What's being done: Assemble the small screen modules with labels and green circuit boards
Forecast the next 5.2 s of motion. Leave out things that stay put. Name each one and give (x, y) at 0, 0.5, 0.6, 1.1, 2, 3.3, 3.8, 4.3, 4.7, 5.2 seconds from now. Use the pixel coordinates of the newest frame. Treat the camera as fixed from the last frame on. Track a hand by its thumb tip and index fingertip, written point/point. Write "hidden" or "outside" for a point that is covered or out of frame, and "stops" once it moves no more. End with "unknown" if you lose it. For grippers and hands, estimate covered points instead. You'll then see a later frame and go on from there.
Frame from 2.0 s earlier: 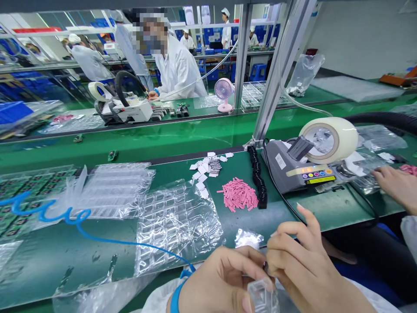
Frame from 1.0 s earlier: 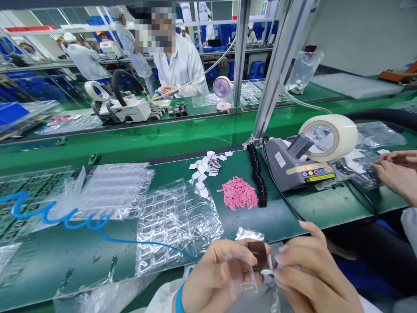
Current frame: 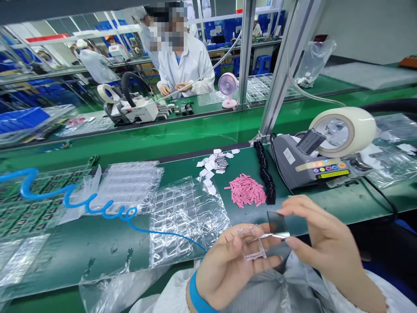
clear plastic screen frame: (252, 245) (257, 244) (261, 245) (250, 234) (207, 228) (229, 247) (198, 237) (196, 235) (197, 238) hidden
small dark LCD glass: (278, 224) (266, 249) (272, 246) (252, 233) (207, 227) (229, 248) (198, 237) (196, 235) (197, 238) hidden
left hand: (242, 236)/(261, 235) (254, 245)/(264, 235) (255, 254)/(257, 232) (257, 242)/(245, 232) (197, 220)/(211, 215) (218, 240)/(235, 240) (188, 232)/(204, 226) (185, 230)/(199, 224) (187, 236)/(202, 229) unknown
right hand: (282, 234)/(278, 220) (272, 260)/(272, 238) (275, 258)/(276, 238) (259, 240)/(264, 234) (222, 184)/(225, 182) (222, 227)/(230, 229) (208, 185)/(211, 181) (201, 187)/(204, 185) (205, 192)/(207, 187) (214, 201)/(214, 199)

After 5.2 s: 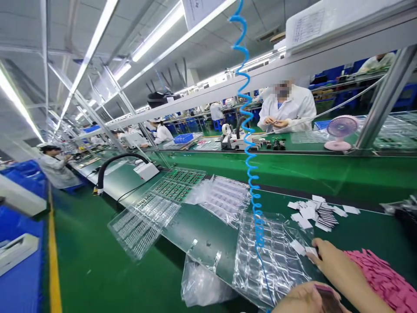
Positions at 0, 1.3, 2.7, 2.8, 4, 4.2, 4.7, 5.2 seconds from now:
right hand: (310, 251)/(309, 248) outside outside outside outside outside outside outside

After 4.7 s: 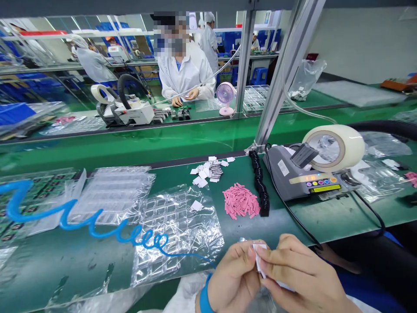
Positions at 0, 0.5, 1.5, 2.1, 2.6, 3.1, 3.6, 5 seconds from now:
small dark LCD glass: hidden hidden (263, 268) (262, 265) (263, 263) (261, 263) (258, 260) hidden
white backing label: (260, 259) (271, 278) (278, 292) (276, 287) (280, 280) (275, 277) (266, 258) (296, 265)
left hand: (259, 249)/(268, 255) (271, 275)/(278, 271) (259, 260)/(267, 254) (256, 259)/(266, 251) (254, 256)/(266, 251) (253, 249)/(270, 250) (255, 251)/(271, 256) (290, 258)/(288, 253)
right hand: (266, 272)/(257, 267) (280, 285)/(270, 286) (277, 312)/(278, 287) (273, 301)/(274, 284) (283, 296)/(280, 272) (276, 288)/(271, 269) (267, 272)/(265, 268) (319, 282)/(287, 250)

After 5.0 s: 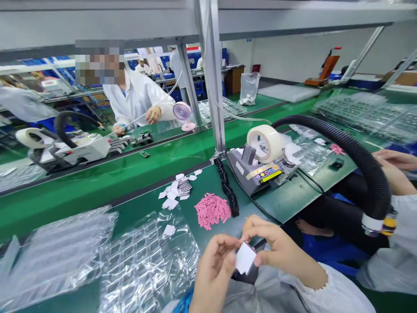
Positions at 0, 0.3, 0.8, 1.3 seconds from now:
clear plastic screen frame: hidden (249, 241) (242, 248) (225, 255)
small dark LCD glass: hidden hidden (242, 247) (225, 255)
white backing label: (245, 258) (247, 241) (242, 259) (224, 266)
left hand: (240, 254)/(242, 249) (250, 249)/(247, 252) (237, 243)/(239, 249) (220, 248)/(220, 264)
right hand: (255, 267)/(239, 247) (267, 221)/(260, 213) (272, 189)/(273, 197) (229, 248)/(239, 259)

